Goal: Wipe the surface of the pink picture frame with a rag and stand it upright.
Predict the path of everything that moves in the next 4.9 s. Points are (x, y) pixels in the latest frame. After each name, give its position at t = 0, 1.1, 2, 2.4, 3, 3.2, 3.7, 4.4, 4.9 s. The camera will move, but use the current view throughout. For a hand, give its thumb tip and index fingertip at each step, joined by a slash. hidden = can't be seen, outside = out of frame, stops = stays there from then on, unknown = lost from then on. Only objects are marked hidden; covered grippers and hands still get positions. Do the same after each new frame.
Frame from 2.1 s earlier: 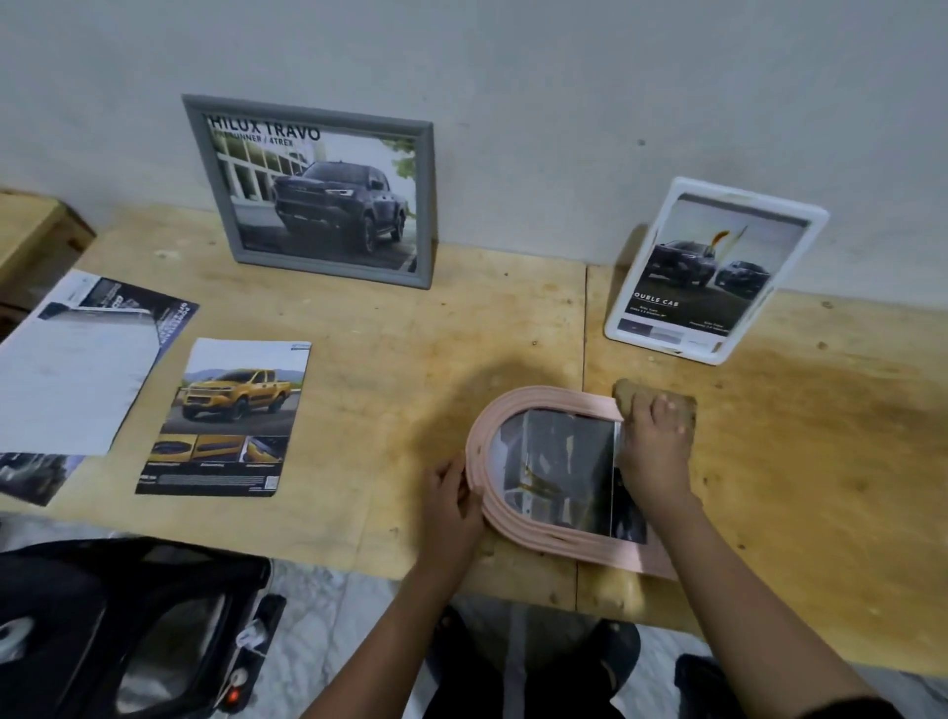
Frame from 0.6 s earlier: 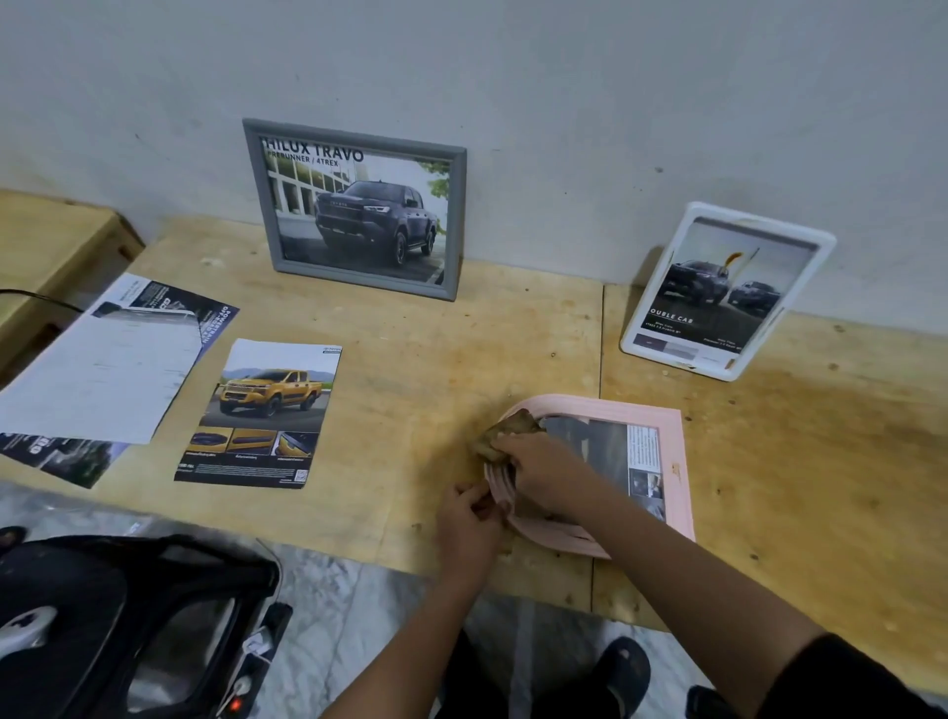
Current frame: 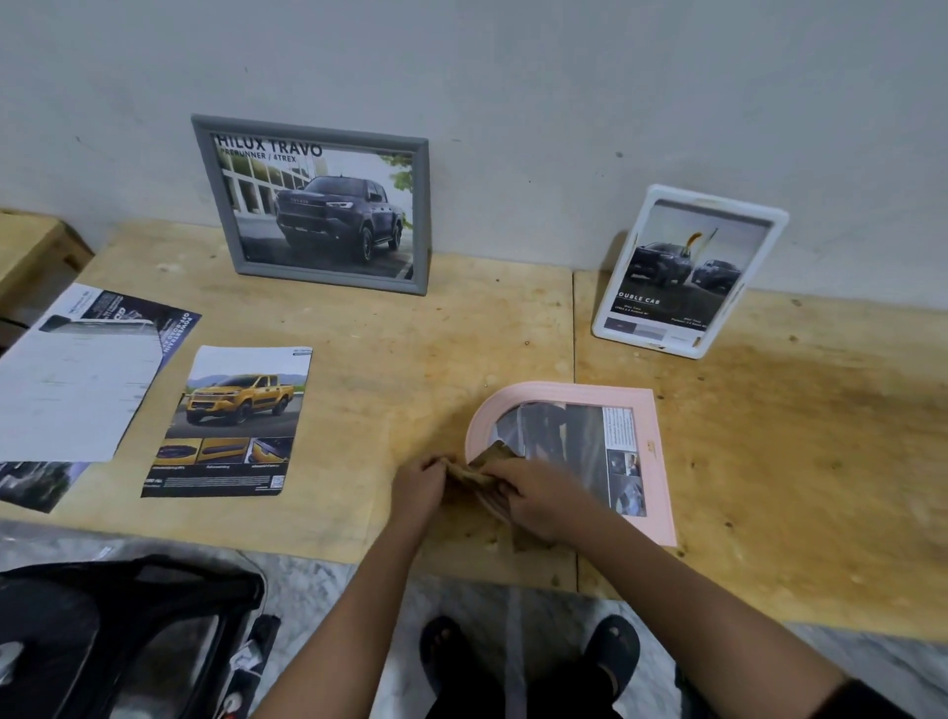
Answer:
pink arched picture frame: (569, 463) (567, 458) (568, 459) (570, 451) stops
brown rag: (483, 470) (598, 521) (657, 525) (673, 520) (659, 462) (655, 452) (632, 412) (571, 414) (601, 417)
left hand: (442, 462)/(462, 462) (471, 435)/(464, 437) (475, 445)/(460, 425) (483, 452)/(462, 427) (481, 449)/(460, 427) (479, 450)/(459, 427) (480, 449)/(459, 423) (484, 444)/(461, 422) (502, 428)/(461, 416)
right hand: (495, 480)/(474, 479) (604, 562)/(576, 520) (664, 529)/(657, 476) (643, 536)/(641, 491) (640, 469)/(640, 421) (634, 460)/(631, 426) (639, 405)/(626, 386) (574, 385)/(560, 382) (576, 416)/(563, 395)

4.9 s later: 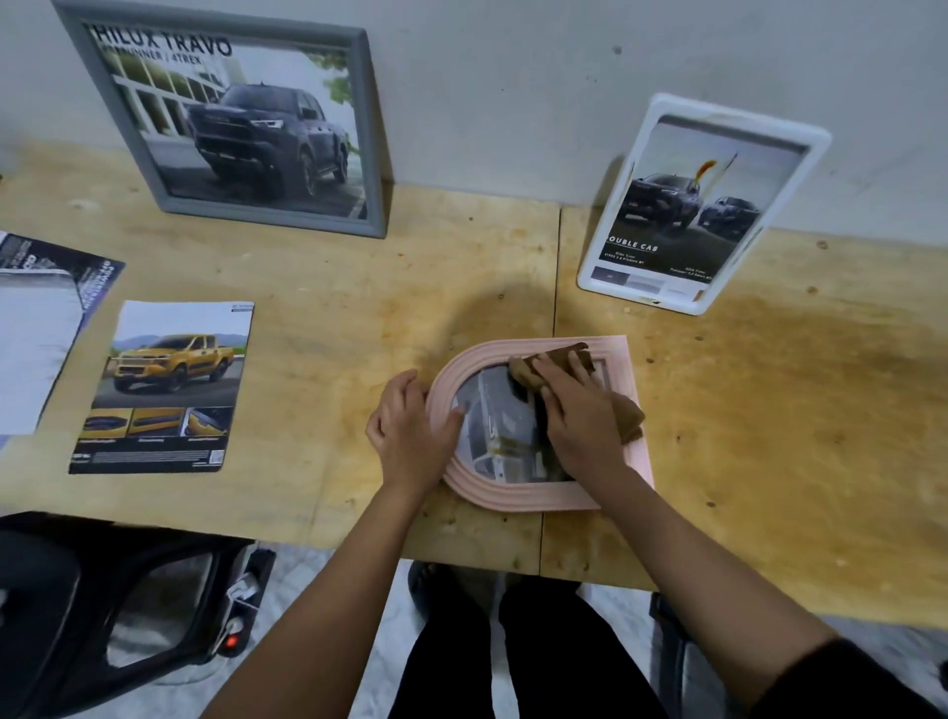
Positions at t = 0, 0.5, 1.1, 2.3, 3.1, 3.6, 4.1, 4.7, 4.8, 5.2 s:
pink arched picture frame: (536, 424) (539, 424) (539, 422) (542, 420) (538, 418) (533, 422) (491, 389) (496, 173) stops
brown rag: (575, 390) (521, 426) (587, 447) (644, 367) (734, 406) (726, 438) stops
left hand: (463, 400)/(422, 382) (452, 403)/(430, 369) (454, 403)/(431, 370) (455, 404)/(435, 375) (454, 404)/(436, 377) (440, 429)/(412, 398) (404, 365)/(380, 332) (469, 27)/outside (469, 47)/(479, 10) (456, 54)/(466, 17)
right hand: (548, 387)/(536, 360) (505, 462)/(480, 453) (588, 422)/(597, 443) (664, 339)/(639, 345) (763, 427)/(751, 408) (653, 429)/(648, 405) (575, 410)/(577, 382) (490, 255)/(495, 241) (495, 255)/(493, 243) (495, 261)/(485, 256)

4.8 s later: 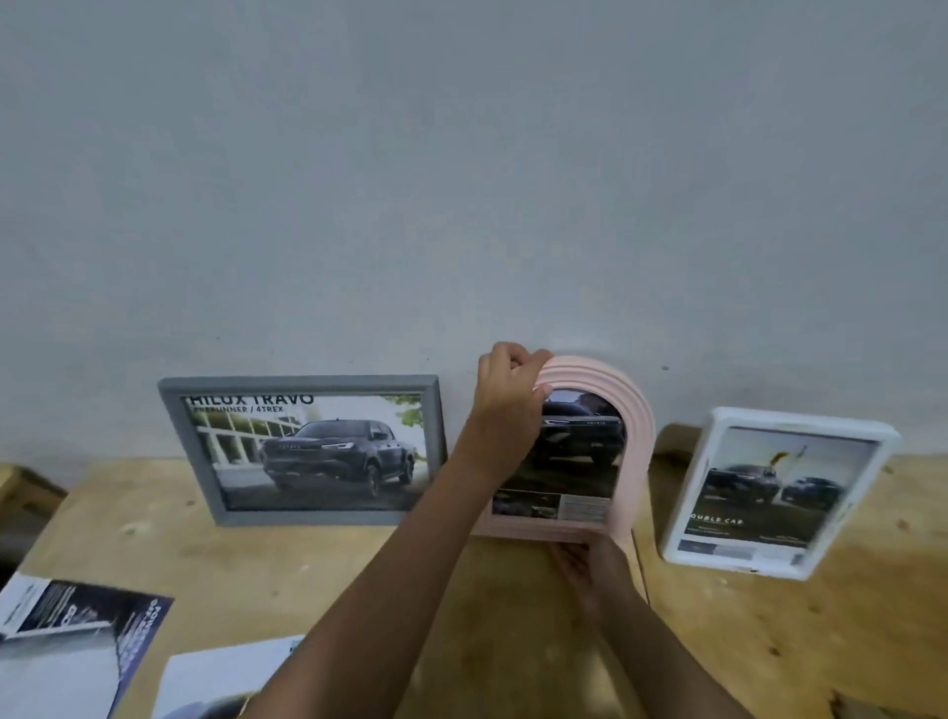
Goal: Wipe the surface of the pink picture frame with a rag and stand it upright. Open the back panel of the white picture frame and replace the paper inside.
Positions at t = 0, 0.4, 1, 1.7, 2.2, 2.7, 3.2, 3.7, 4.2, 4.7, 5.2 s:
white picture frame: (775, 494) (775, 494) (775, 494) (778, 504) (739, 635) outside outside outside outside outside outside
brown back panel with stand: hidden hidden hidden hidden (713, 618) outside outside outside outside (590, 700) (873, 684)
double-sided flyer with two trucks: (773, 495) (773, 495) (773, 495) (779, 507) hidden hidden hidden hidden hidden outside outside
left hand: (538, 387)/(542, 357) (524, 388)/(530, 360) (575, 402)/(581, 381) (734, 405)/(728, 430) (648, 526)/(649, 499) (506, 637)/(509, 622) outside outside outside outside outside
right hand: (572, 538)/(565, 521) (569, 538)/(560, 540) (620, 560)/(611, 562) (807, 586)/(803, 573) outside outside (542, 691)/(536, 669) (491, 664)/(473, 617) (494, 717)/(482, 651) (557, 599)/(567, 588) outside

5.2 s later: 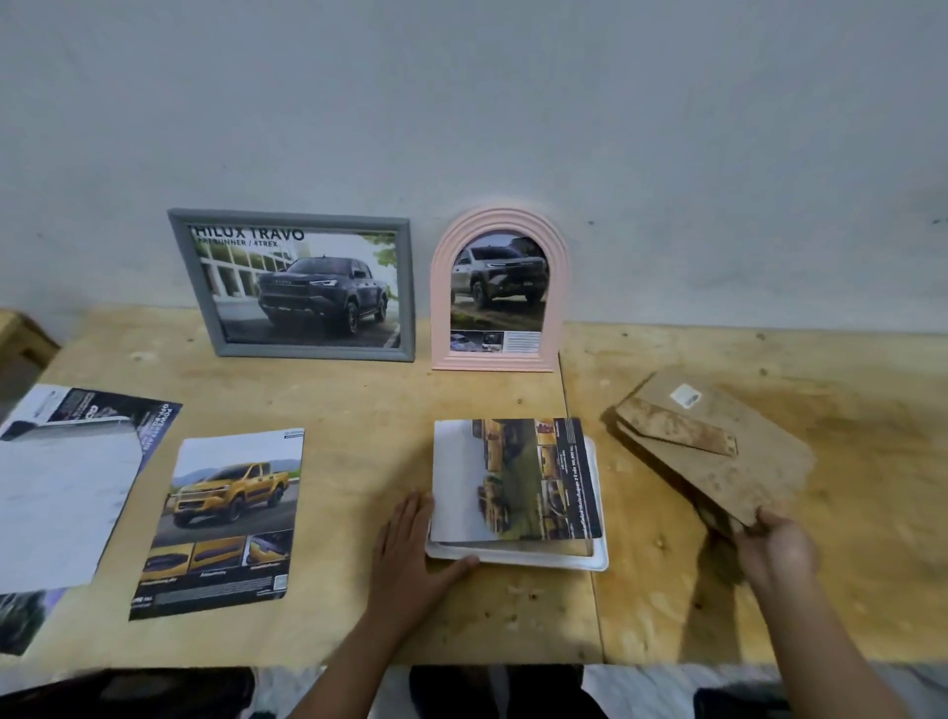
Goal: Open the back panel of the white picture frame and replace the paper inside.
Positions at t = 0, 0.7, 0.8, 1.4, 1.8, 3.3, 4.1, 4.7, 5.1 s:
double-sided flyer with two trucks: (515, 480) (517, 472) (516, 471) (522, 457) (460, 399) (29, 514) (55, 505) stops
flyer with one yellow pickup: (222, 520) (222, 520) (222, 520) (222, 520) (222, 520) (297, 518) (342, 533) (518, 465) (518, 506)
left hand: (480, 556)/(431, 488) (480, 538)/(426, 482) (482, 534)/(421, 487) (474, 539)/(424, 504) (420, 512)/(419, 494) (95, 522)/(93, 506) (230, 522)/(212, 535) (423, 410)/(469, 424) (483, 474)/(467, 442)
right hand: (757, 515)/(763, 501) (590, 453)/(605, 422) (573, 444)/(576, 424) (570, 406)/(562, 396) (544, 396)/(544, 380) (253, 480)/(253, 474) (323, 527)/(318, 518) (543, 522)/(516, 488) (526, 540)/(512, 513)

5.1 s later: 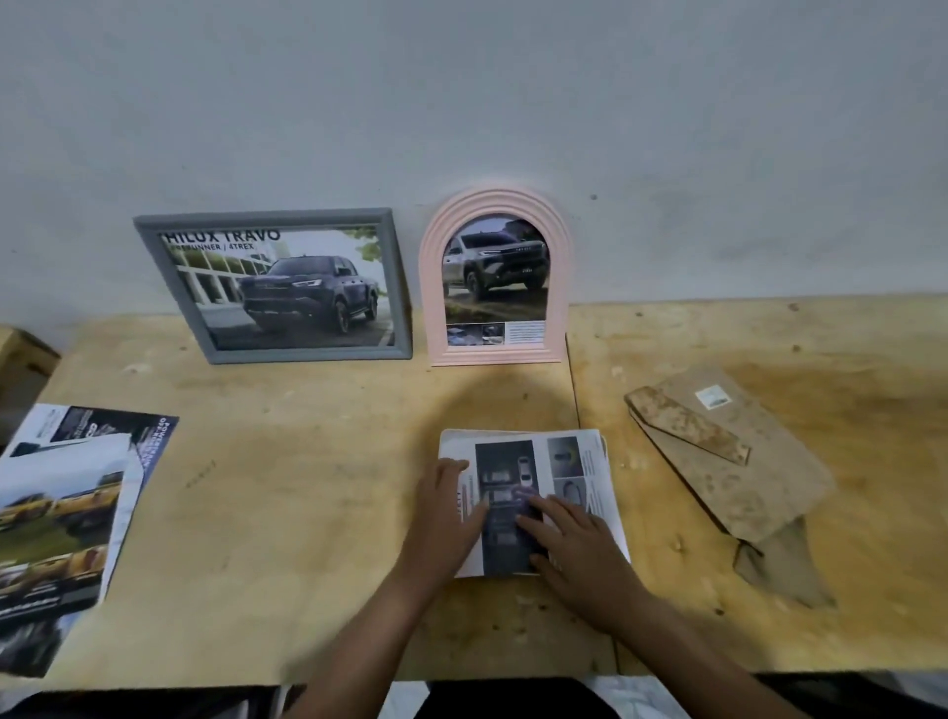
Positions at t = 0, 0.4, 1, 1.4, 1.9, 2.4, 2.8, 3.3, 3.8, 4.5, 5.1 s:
brown back panel with stand: (730, 454) (730, 454) (718, 446) (690, 464) (684, 431) (543, 492) (529, 495) (523, 493) (523, 491) (509, 508) (509, 504)
flyer with one yellow pickup: (530, 503) (533, 509) (470, 517) (442, 517) (442, 517) (442, 517) hidden hidden hidden hidden hidden
left hand: (486, 493)/(468, 457) (505, 530)/(498, 471) (620, 459)/(615, 446) (716, 463)/(680, 445) (724, 471)/(672, 438) (476, 478)/(475, 462) (445, 470)/(439, 443) (447, 499)/(431, 464) (458, 500)/(437, 458) (450, 520)/(420, 478) (451, 507)/(424, 486)
right hand: (531, 564)/(518, 531) (523, 541)/(528, 483) (691, 437)/(673, 431) (774, 439)/(768, 428) (771, 452)/(745, 421) (619, 525)/(625, 497) (592, 547)/(616, 525) (593, 544)/(614, 507) (596, 547)/(610, 513) (586, 558)/(592, 534) (563, 522)/(591, 495)

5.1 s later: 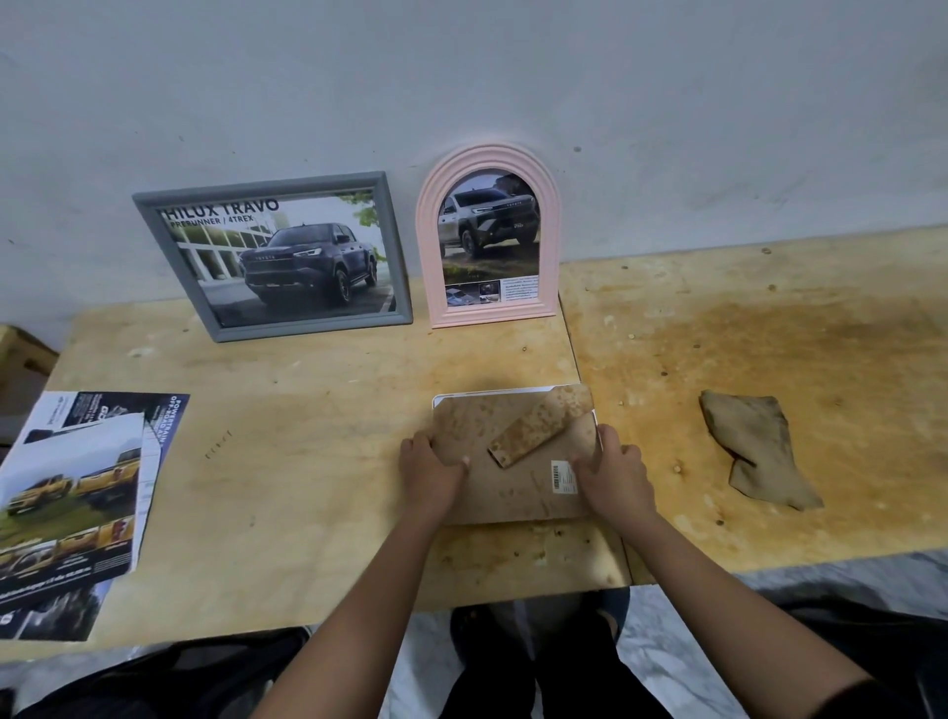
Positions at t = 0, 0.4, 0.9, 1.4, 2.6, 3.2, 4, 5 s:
left hand: (464, 453)/(435, 439) (478, 516)/(433, 463) (469, 507)/(440, 471) (451, 493)/(436, 460) (480, 481)/(464, 406) (510, 464)/(505, 403) (502, 454)/(507, 401) (487, 478)/(470, 419)
right hand: (570, 455)/(594, 430) (560, 520)/(592, 444) (566, 496)/(596, 448) (557, 490)/(597, 439) (547, 496)/(545, 410) (569, 467)/(538, 407) (559, 449)/(548, 433) (582, 497)/(591, 441)

